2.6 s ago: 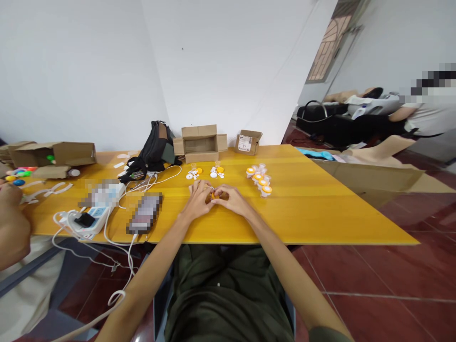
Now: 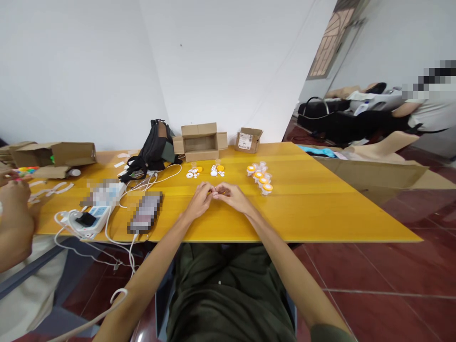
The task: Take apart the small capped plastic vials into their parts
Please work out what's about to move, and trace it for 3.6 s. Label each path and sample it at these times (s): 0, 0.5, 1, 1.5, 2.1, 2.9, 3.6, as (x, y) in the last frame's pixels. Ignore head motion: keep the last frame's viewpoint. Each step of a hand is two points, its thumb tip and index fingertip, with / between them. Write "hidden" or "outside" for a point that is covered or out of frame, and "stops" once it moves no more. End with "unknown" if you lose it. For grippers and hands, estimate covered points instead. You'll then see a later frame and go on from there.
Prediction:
left hand: (215, 191)/(214, 196) (216, 190)/(213, 194) (217, 189)/(212, 194) (215, 190)/(212, 195) (210, 195)/(212, 196) (221, 199)/(210, 179) (227, 202)/(221, 186)
right hand: (212, 195)/(214, 194) (212, 196)/(215, 195) (213, 195)/(216, 193) (213, 194)/(217, 194) (217, 199)/(218, 200) (218, 191)/(211, 183) (226, 184)/(220, 182)

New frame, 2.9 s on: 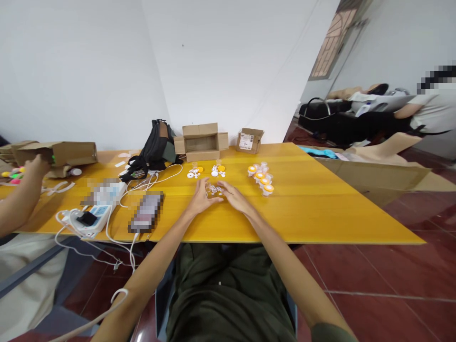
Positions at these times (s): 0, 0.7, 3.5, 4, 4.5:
left hand: (222, 199)/(211, 179) (227, 202)/(222, 186) (226, 195)/(223, 191) (226, 195)/(223, 190) (227, 195)/(226, 187)
right hand: (219, 191)/(212, 183) (226, 184)/(221, 182) unknown

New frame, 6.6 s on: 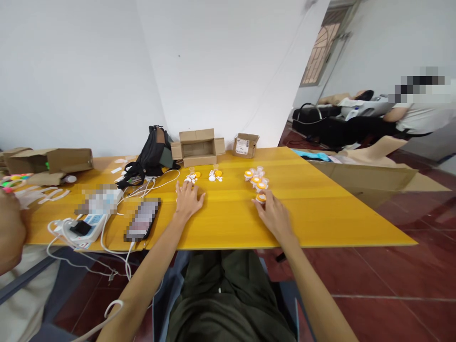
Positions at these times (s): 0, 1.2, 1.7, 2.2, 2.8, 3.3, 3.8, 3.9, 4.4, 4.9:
white and orange capped vial: (261, 197) (260, 198) (259, 198) (255, 198) (224, 193) stops
left hand: (201, 193)/(198, 192) (188, 191)/(194, 186) (195, 192)/(201, 188) (194, 188)/(201, 184) (229, 195)/(227, 193) (226, 195)/(225, 191) stops
right hand: (256, 200)/(257, 195) (255, 200)/(256, 195) (254, 200)/(255, 195) (248, 201)/(249, 196) (221, 199)/(225, 191) (221, 199)/(225, 194) (225, 191)/(226, 195) (225, 192)/(226, 196) (224, 193)/(224, 195) (223, 195)/(223, 191)

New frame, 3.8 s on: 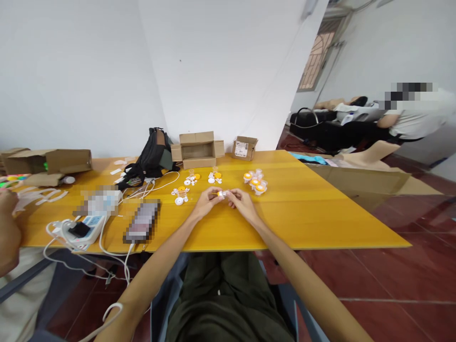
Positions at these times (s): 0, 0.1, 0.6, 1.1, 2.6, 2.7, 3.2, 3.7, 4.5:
white and orange capped vial: (222, 194) (222, 195) (221, 195) (221, 194) (220, 191) (217, 190) (211, 187) (211, 187) (214, 189)
clear plastic vial cap: hidden hidden hidden hidden (232, 191) (231, 190) (220, 192) stops
left hand: (225, 199)/(222, 193) (225, 199)/(222, 193) (226, 200)/(222, 194) (225, 200)/(222, 194) (222, 194)/(218, 190) (218, 191)/(216, 188) (212, 188)/(210, 185) (213, 188)/(209, 187) (217, 191)/(211, 189)
right hand: (225, 193)/(226, 197) (225, 194)/(225, 198) (223, 195)/(224, 197) (223, 197)/(222, 193) (230, 190)/(232, 188) (230, 190)/(231, 187) (220, 196)/(217, 192) (233, 185)/(231, 182) (249, 178)/(248, 177)

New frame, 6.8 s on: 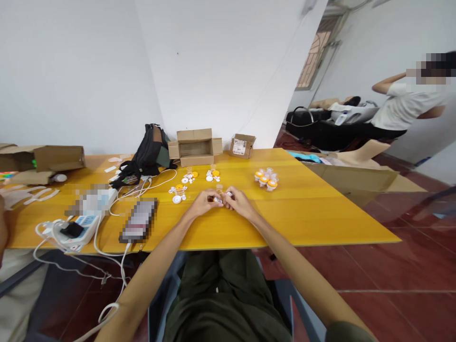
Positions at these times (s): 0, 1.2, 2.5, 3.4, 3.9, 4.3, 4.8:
left hand: (225, 206)/(221, 203) (221, 195)/(220, 196) (221, 196)/(221, 194) (218, 194)/(220, 193) (216, 196)/(220, 195) (215, 196)/(218, 197) (219, 193)/(220, 193)
right hand: (219, 195)/(225, 199) (218, 198)/(220, 199) (221, 191)/(222, 200) (223, 188)/(223, 201) (225, 187)/(227, 194) (222, 191)/(224, 193) (220, 194)/(219, 194)

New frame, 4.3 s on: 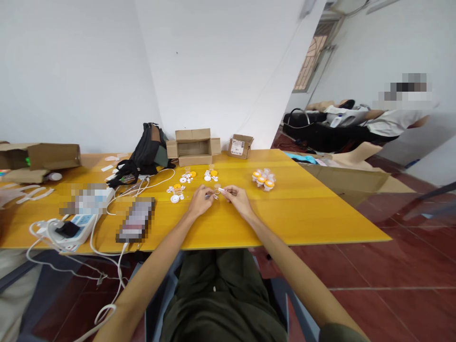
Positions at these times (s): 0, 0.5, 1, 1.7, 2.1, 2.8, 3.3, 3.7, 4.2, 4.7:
right hand: (220, 190)/(222, 193) (218, 193)/(217, 193) (218, 192)/(217, 194) (218, 192)/(221, 199) (218, 192)/(221, 200) (224, 190)/(223, 192) (222, 195)/(220, 197) (224, 192)/(218, 193) (219, 191)/(210, 188) (218, 199)/(213, 185)

